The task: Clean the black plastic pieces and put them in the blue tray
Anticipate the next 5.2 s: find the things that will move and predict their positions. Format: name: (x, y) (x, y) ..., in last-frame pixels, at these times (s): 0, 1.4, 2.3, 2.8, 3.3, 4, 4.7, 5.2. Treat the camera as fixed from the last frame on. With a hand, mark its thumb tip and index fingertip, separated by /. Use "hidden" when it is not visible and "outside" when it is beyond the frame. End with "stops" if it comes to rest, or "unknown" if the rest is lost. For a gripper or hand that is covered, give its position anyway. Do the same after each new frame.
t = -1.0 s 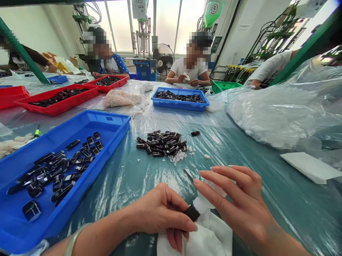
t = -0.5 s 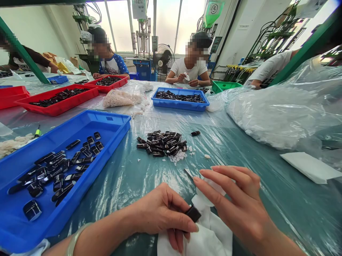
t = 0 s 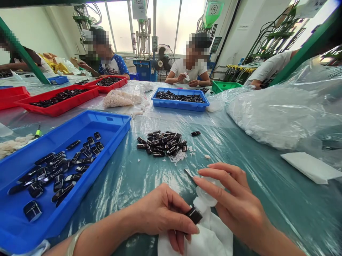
black plastic piece: (194, 215) (189, 199) (187, 200) (189, 203) (185, 193) (188, 196) (187, 198) (187, 199)
small translucent squeeze bottle: (207, 194) (231, 156) (229, 158) stops
small white cotton wad: (207, 156) (207, 156) (207, 156) hidden hidden (192, 185) (188, 190) (187, 192)
left hand: (201, 228)/(193, 237) (199, 217)/(198, 212) (194, 211)/(199, 204) (194, 212)/(200, 205) (195, 205)/(192, 207) (193, 208)/(195, 210) (191, 207)/(195, 210) (192, 208)/(193, 213)
right hand: (216, 181)/(197, 183) (218, 157)/(222, 152) (208, 162)/(205, 154) (207, 164)/(202, 165) (205, 167)/(202, 165) (194, 186)/(191, 185) (193, 195)/(185, 191) (194, 196)/(188, 199)

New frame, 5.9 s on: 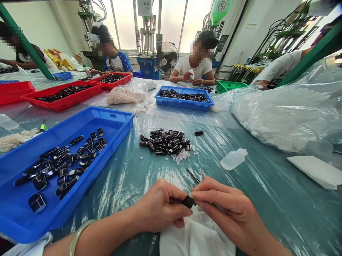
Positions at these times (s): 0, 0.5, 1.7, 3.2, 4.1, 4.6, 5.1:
black plastic piece: (188, 202) (187, 200) (186, 215) (189, 205) (188, 203) (186, 201) (185, 201)
left hand: (192, 211)/(188, 220) (191, 209)/(193, 217) (193, 200)/(196, 221) (191, 215)/(184, 222) (189, 213)/(183, 222) (189, 210)/(182, 220) (188, 209)/(179, 220)
right hand: (200, 200)/(187, 200) (197, 199)/(183, 197) (180, 170)/(176, 167) (193, 199)/(191, 208) (195, 203)/(187, 203) stops

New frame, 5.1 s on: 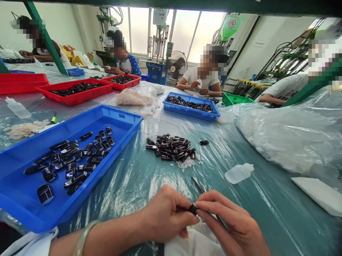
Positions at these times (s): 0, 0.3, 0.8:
black plastic piece: (192, 210) (193, 208) (184, 191)
left hand: (195, 218)/(186, 229) (192, 214)/(182, 224) (187, 196)/(181, 206)
right hand: (202, 211)/(195, 212) (205, 207)/(199, 207) (227, 245)/(224, 244)

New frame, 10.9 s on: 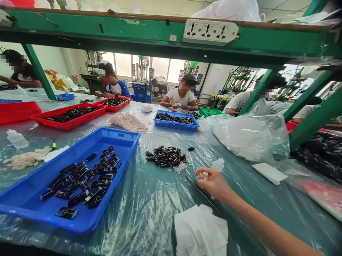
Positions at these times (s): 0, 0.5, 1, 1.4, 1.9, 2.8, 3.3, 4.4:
handful of white cotton wads: (203, 176) (205, 183) (204, 181) (213, 176) stops
black plastic piece: hidden hidden hidden (188, 182) (197, 194) (196, 193) (196, 194) (195, 192)
right hand: (192, 175)/(191, 173) (200, 185)/(195, 178) (202, 189)/(195, 174) (206, 188)/(197, 179) (199, 200)/(195, 197) (196, 203)/(196, 201) (196, 202)/(196, 200) (211, 169)/(215, 163)

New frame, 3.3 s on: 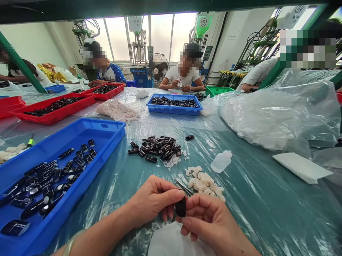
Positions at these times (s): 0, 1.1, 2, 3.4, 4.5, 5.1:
small translucent squeeze bottle: (221, 161) (221, 161) (207, 194) (207, 198) (208, 202) (209, 201)
black plastic piece: (181, 206) (179, 203) (189, 216) (190, 220) (190, 222) (191, 224)
left hand: (187, 191)/(182, 210) (187, 194)/(186, 204) (195, 232)/(194, 235) (195, 235)/(192, 238) (195, 238)/(192, 244) (197, 238)/(192, 244)
right hand: (178, 219)/(181, 214) (211, 164)/(217, 155) (218, 184)/(198, 179) (216, 186)/(199, 188) (216, 192)/(199, 192) (219, 198)/(199, 192)

